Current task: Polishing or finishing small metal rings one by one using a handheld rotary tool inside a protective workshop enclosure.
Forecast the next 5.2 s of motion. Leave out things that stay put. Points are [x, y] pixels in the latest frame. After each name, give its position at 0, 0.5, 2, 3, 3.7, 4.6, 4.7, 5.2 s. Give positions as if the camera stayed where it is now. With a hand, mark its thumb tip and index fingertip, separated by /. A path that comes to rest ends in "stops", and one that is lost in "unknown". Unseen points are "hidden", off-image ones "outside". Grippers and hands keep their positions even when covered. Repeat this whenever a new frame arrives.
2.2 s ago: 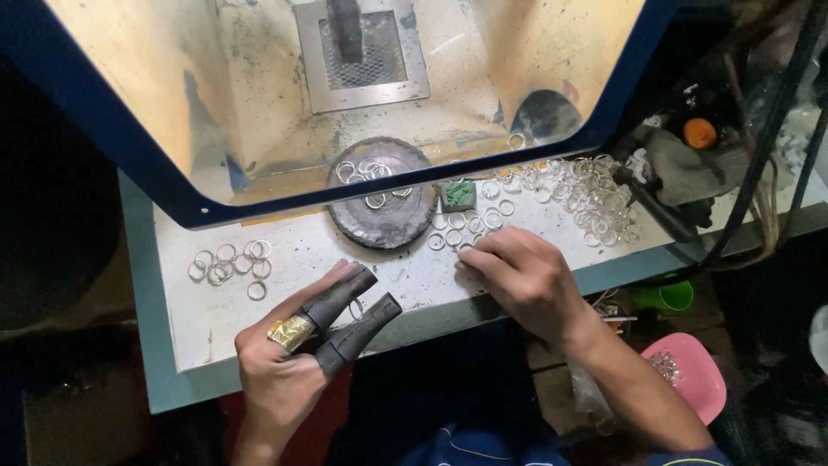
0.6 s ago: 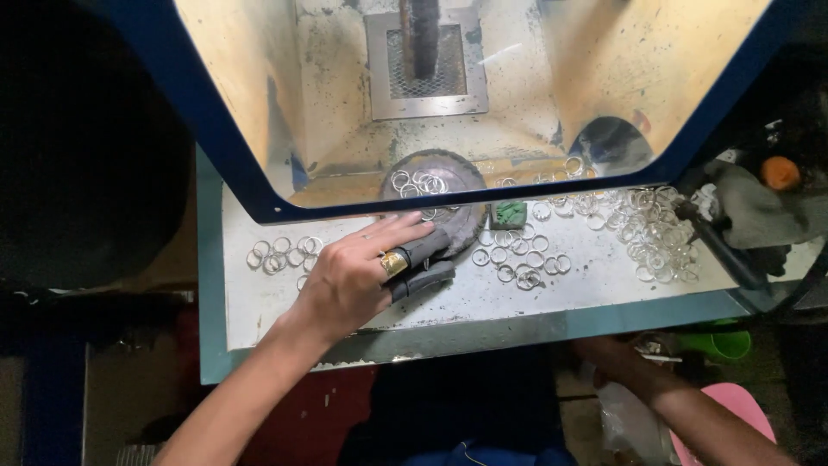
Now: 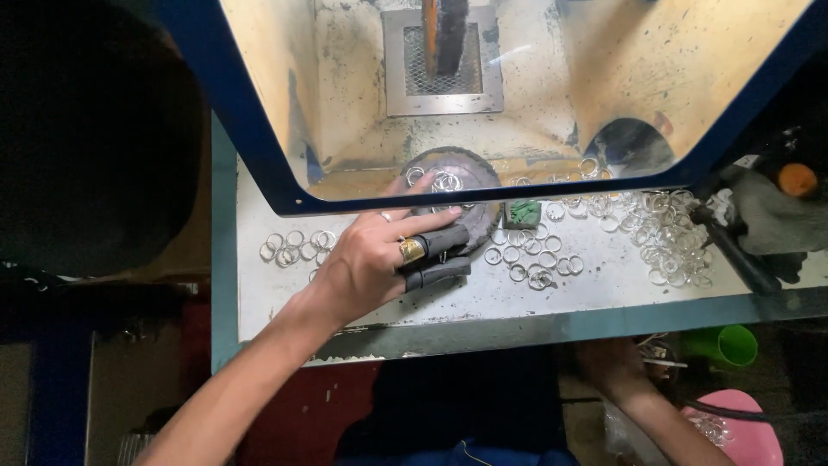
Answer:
handheld rotary tool: hidden [614, 334] [541, 280] [490, 275] stops
left hand: [448, 258]/[448, 232] [444, 267]/[455, 240] [403, 242]/[418, 259] [398, 248]/[413, 251] [401, 251]/[413, 256] [400, 244]/[413, 257] stops
right hand: [591, 332]/[567, 297] [602, 347]/[604, 313] [529, 294]/[535, 244] [490, 290]/[480, 241] stops

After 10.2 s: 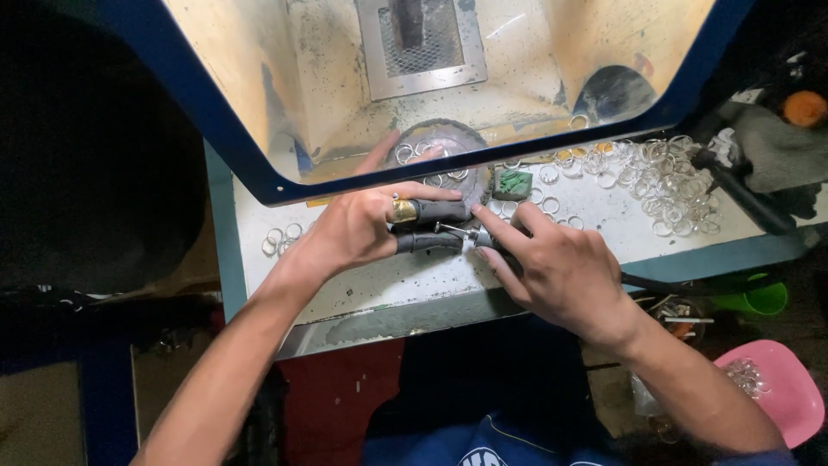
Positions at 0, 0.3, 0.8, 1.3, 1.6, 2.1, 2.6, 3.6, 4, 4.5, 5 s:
handheld rotary tool: [486, 238] [486, 238] [486, 239] [486, 240] [517, 244] [543, 239] [530, 251] [491, 232] [465, 181] [467, 198] [462, 196]
small silver ring: [437, 227] [437, 227] [437, 227] [436, 225] [436, 227] [386, 242] [336, 258] stops
left hand: [386, 221]/[406, 231] [387, 220]/[404, 229] [389, 219]/[407, 232] [385, 220]/[402, 227] [396, 218]/[419, 232] [421, 222]/[439, 222] [345, 269]/[331, 223] [386, 306]/[377, 284] [419, 294]/[412, 280] [409, 279]/[406, 292] [403, 229]/[420, 222]
right hand: [488, 253]/[476, 209] [487, 253]/[476, 209] [487, 254]/[475, 210] [486, 255]/[477, 212] [507, 252]/[498, 205] [525, 245]/[528, 198] [511, 259]/[507, 212] [490, 258]/[484, 237] [450, 212]/[456, 195] [464, 224]/[468, 191] [445, 217]/[454, 191]

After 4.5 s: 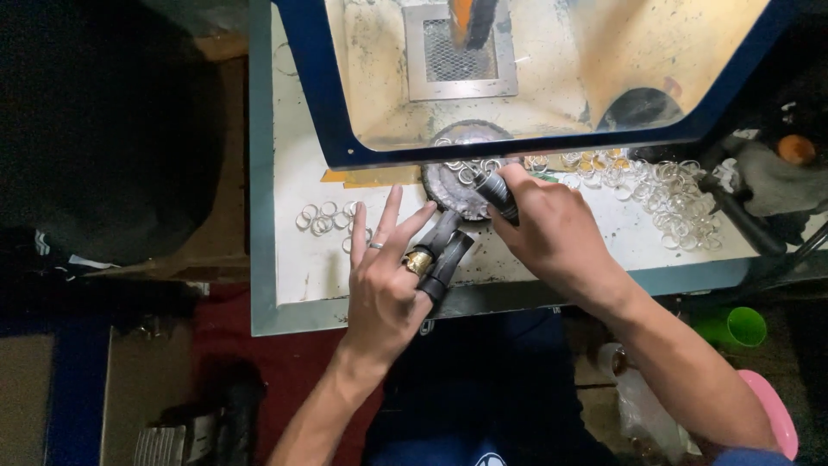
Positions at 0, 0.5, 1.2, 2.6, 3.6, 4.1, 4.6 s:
handheld rotary tool: [498, 195] [496, 192] [570, 213] [583, 227] [515, 240] stops
left hand: [444, 261]/[438, 274] [444, 213]/[455, 212] [433, 233]/[452, 218] [436, 236]/[462, 212] [424, 214]/[436, 253] [424, 207]/[445, 249] [424, 207]/[447, 251]
right hand: [494, 219]/[500, 189] [479, 209]/[487, 187] [560, 220]/[574, 198] [573, 229]/[585, 203] [512, 257]/[509, 208] stops

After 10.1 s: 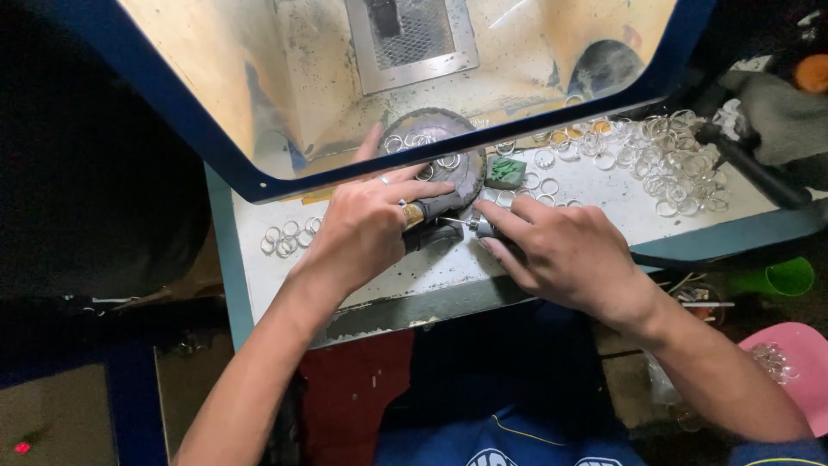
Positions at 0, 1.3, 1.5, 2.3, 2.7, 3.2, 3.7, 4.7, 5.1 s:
handheld rotary tool: [489, 229] [490, 228] [489, 228] [489, 229] [489, 228] [493, 236] [546, 224] [503, 219] [505, 222]
left hand: [384, 213]/[410, 252] [386, 214]/[420, 234] [389, 212]/[422, 232] [389, 212]/[421, 241] [388, 213]/[416, 245] [383, 221]/[420, 232] [376, 241]/[428, 235] [340, 298]/[296, 265] [372, 296]/[377, 278]
right hand: [485, 244]/[478, 200] [487, 244]/[478, 201] [486, 242]/[479, 201] [485, 244]/[479, 200] [487, 245]/[479, 200] [493, 250]/[487, 203] [535, 239]/[539, 191] [537, 222]/[490, 181] [487, 232]/[474, 188]

